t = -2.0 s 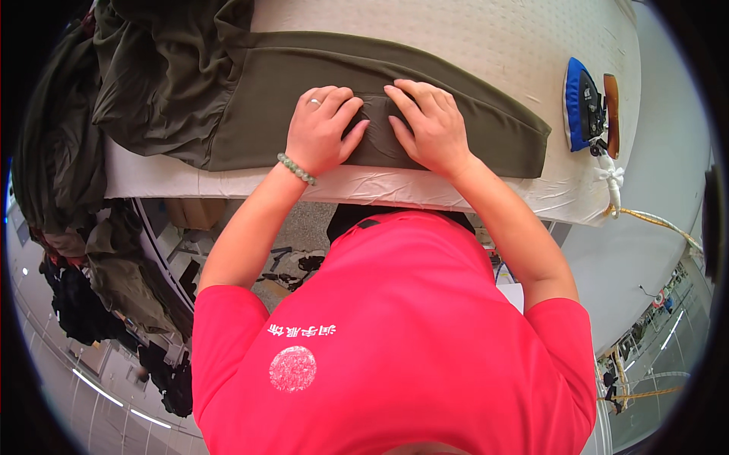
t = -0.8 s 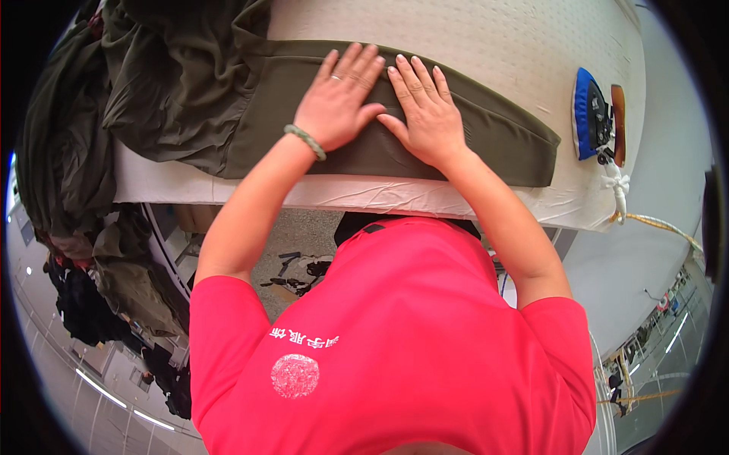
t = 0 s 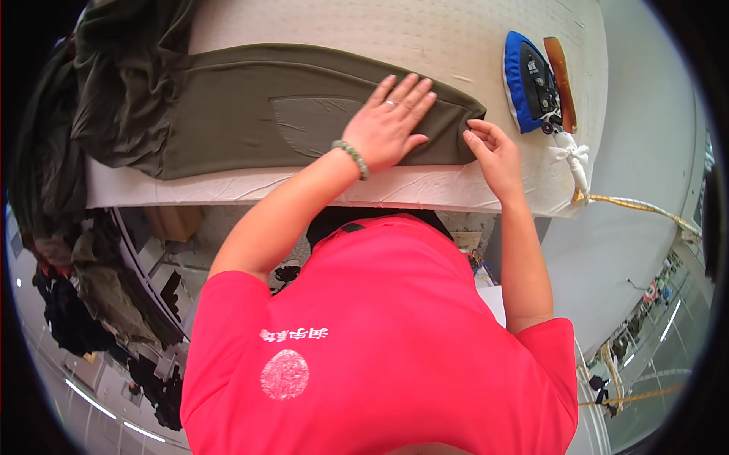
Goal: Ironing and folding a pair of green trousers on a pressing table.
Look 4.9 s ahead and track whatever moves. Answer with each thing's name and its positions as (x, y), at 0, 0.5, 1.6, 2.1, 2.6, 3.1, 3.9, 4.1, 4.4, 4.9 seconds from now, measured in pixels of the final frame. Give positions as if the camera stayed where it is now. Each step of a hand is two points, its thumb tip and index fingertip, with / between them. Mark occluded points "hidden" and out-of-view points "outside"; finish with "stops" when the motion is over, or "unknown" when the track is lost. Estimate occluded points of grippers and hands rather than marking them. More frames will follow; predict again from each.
olive green garment with patches: (233, 108) (235, 105) (226, 120) (226, 120) (226, 120) (226, 120) (174, 112) (167, 137) (257, 129) (293, 154)
blue steam iron with wooden handle: (534, 83) (534, 83) (533, 81) (455, 101) (229, 84) (353, 78) (543, 91) (552, 88) stops
left hand: (419, 133)/(423, 89) (346, 97)/(329, 58) (382, 98)/(372, 55) (345, 113)/(339, 66) (216, 179)/(206, 161) (125, 162)/(134, 158) (94, 82)/(97, 47) (115, 314)/(84, 287) (258, 334)/(246, 320) (312, 404)/(281, 400)
right hand: (472, 130)/(475, 123) (465, 138)/(468, 116) (545, 85)/(561, 75) (474, 96)/(483, 84) (227, 69)/(246, 57) (346, 92)/(366, 67) (555, 70)/(571, 65) (535, 34)/(548, 23) outside (222, 68)/(201, 21)

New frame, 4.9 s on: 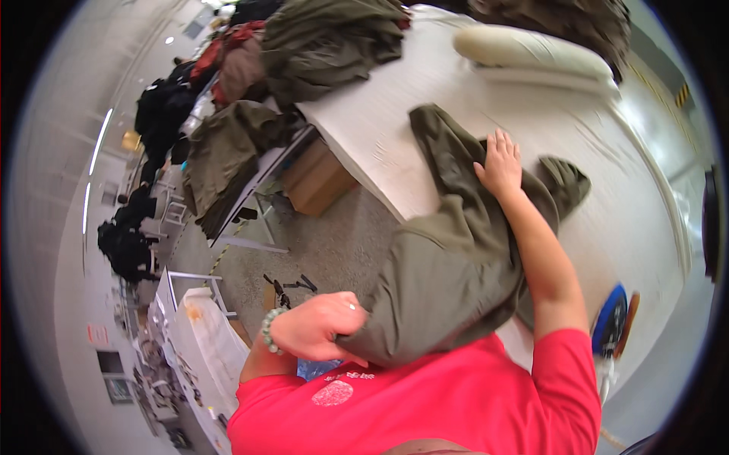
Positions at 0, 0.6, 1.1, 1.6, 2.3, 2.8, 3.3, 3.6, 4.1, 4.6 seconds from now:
olive green garment with patches: (467, 245) (429, 111) (369, 137) (419, 175) (419, 175) (419, 175) (419, 175) (410, 177) (417, 162) (453, 163)
left hand: (367, 358)/(352, 334) (290, 82)/(293, 65) outside (451, 146)/(459, 135) (453, 143)/(459, 130) (438, 149)/(443, 138) (447, 156)/(457, 144) (445, 153)/(452, 142) (432, 107)/(432, 104) (487, 113)/(489, 107)
right hand: (474, 165)/(493, 132) (647, 165)/(649, 154) (586, 298)/(593, 284) (616, 379)/(655, 343) unknown

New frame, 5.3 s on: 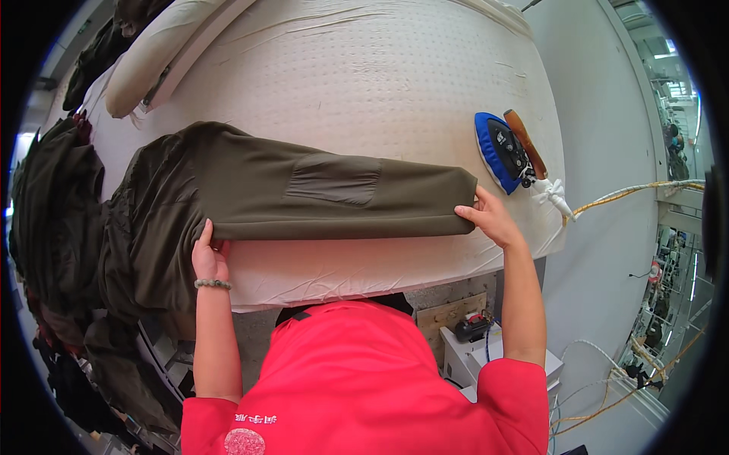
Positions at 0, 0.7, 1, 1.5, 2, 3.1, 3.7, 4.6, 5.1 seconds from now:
olive green garment with patches: (239, 193) (228, 196) (227, 198) (227, 192) (228, 192) (243, 178) (236, 178) (222, 178) (236, 175)
left hand: (208, 220)/(215, 219) (214, 226)/(219, 233) (240, 239)/(235, 237) (280, 232)/(279, 228) (295, 264)/(299, 258) (232, 110)/(230, 103) (322, 252)/(326, 235) (275, 210)/(268, 182) (285, 195)/(277, 163)
right hand: (458, 202)/(454, 185) (458, 209)/(463, 184) (450, 213)/(454, 195) (391, 232)/(395, 224) (341, 270)/(342, 253) (474, 178)/(480, 186) (363, 242)/(369, 225) (308, 226)/(303, 204) (462, 195)/(464, 187)

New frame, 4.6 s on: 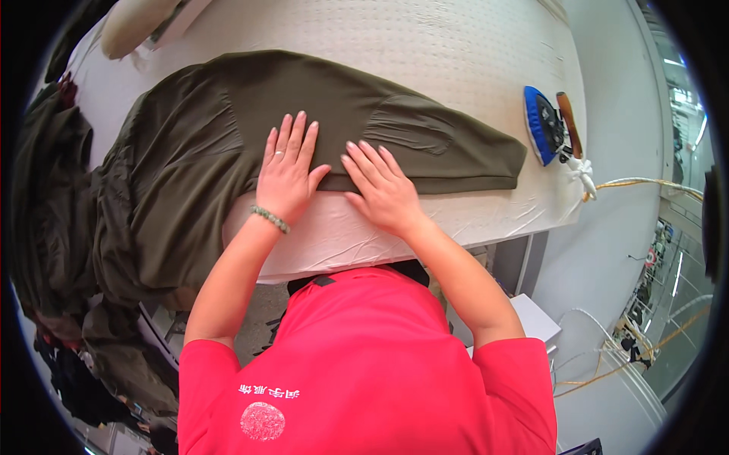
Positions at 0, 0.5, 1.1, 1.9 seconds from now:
olive green garment with patches: (256, 125) (276, 121) (289, 127) (298, 133)
left hand: (323, 164)/(317, 130) (331, 147)/(325, 110) (485, 180)/(486, 143) (474, 214)/(469, 182)
right hand: (360, 183)/(357, 158) (506, 162)/(504, 153) (504, 171)/(501, 148) (426, 163)/(413, 136)

